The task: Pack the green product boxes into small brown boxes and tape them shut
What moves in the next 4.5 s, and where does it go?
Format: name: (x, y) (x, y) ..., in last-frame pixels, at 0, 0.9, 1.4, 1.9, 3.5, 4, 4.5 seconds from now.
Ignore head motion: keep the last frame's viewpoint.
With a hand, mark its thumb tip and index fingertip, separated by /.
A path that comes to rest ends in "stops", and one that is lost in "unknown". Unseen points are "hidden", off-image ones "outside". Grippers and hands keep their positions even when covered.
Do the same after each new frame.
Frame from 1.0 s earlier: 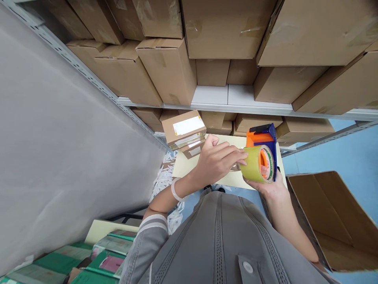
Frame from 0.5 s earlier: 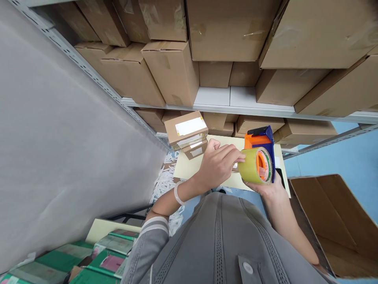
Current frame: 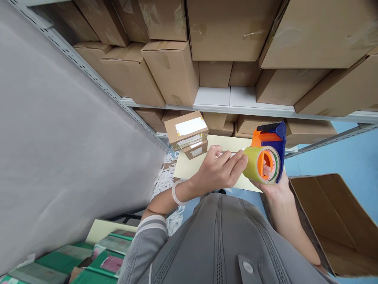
yellowish packing tape roll: (262, 165) (257, 167) (259, 168) (260, 171) hidden (271, 174) (272, 185)
blue and orange tape dispenser: (271, 140) (271, 140) (271, 141) hidden hidden (265, 164) (265, 174)
left hand: (234, 162)/(247, 161) (236, 146)/(236, 151) (243, 154)/(241, 149) (243, 163)/(246, 146) (209, 154)/(208, 156) (232, 150)/(231, 153) (221, 157)/(219, 160)

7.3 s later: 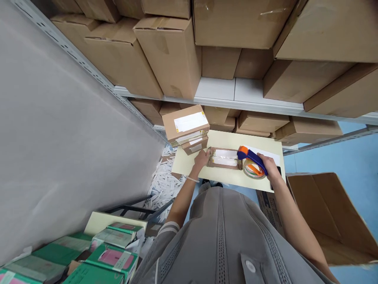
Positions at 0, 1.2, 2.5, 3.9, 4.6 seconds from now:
yellowish packing tape roll: (254, 168) (256, 161) (251, 159) (234, 151) (259, 156)
blue and orange tape dispenser: (252, 158) hidden (261, 144) (257, 169) (286, 189)
left hand: (211, 151)/(209, 156) (261, 177)/(253, 150) (244, 155)/(243, 146) (221, 142)/(230, 146) (251, 169)/(252, 142)

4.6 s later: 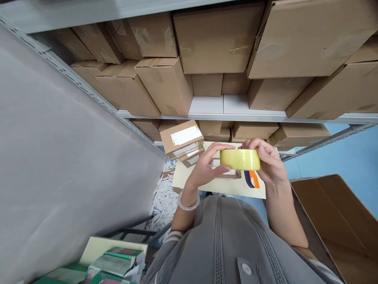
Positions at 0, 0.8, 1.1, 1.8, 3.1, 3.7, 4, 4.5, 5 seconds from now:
yellowish packing tape roll: (240, 159) (246, 165) (249, 166) (255, 164) (256, 163) (267, 160) (261, 154) (265, 155) (261, 153)
left hand: (233, 170)/(233, 148) (243, 158)/(232, 171) (247, 163)/(239, 174) (255, 182)/(252, 171) (259, 166)/(250, 171) (281, 192)/(266, 169) (277, 178)/(262, 158) (283, 179)/(261, 172) (282, 175)/(265, 152)
right hand: (257, 147)/(251, 156) (258, 145)/(253, 155) (257, 142)/(255, 155) (256, 136)/(258, 152) (261, 138)/(265, 152) (255, 133)/(263, 146) (261, 131)/(255, 139) unknown

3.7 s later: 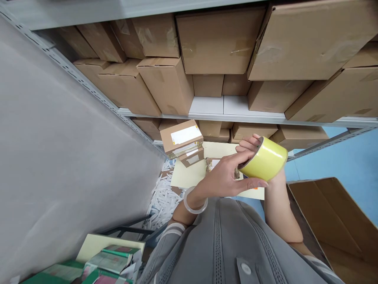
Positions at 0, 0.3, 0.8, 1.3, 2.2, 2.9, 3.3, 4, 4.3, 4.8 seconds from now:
yellowish packing tape roll: (263, 159) (258, 154) (262, 154) (258, 152) (247, 148) (230, 138) (248, 162) (254, 167) stops
left hand: (275, 190)/(262, 168) (272, 176)/(259, 157) (278, 178)/(257, 171) (277, 174)/(262, 151) (271, 160)/(253, 144) (232, 134)/(235, 135) (243, 154)/(234, 161) (247, 160)/(235, 174) (253, 157)/(233, 171) (254, 155)/(235, 171)
right hand: (253, 133)/(260, 146) (259, 132)/(253, 140) unknown

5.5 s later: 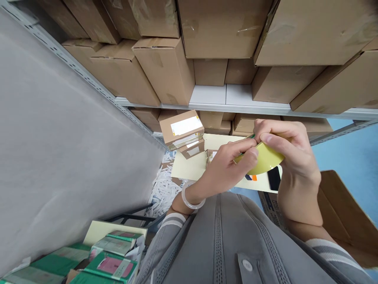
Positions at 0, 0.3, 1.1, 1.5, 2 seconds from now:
yellowish packing tape roll: (262, 157) (263, 158) (260, 153) (253, 153) (247, 154)
left hand: (261, 148)/(245, 165) (259, 149)/(243, 163) (250, 150)/(247, 162) (244, 148)/(244, 147) (239, 140)/(235, 146)
right hand: (261, 135)/(268, 152) (264, 138)/(270, 154) (261, 134)/(266, 149) (255, 133)/(258, 147) (245, 135)/(253, 146)

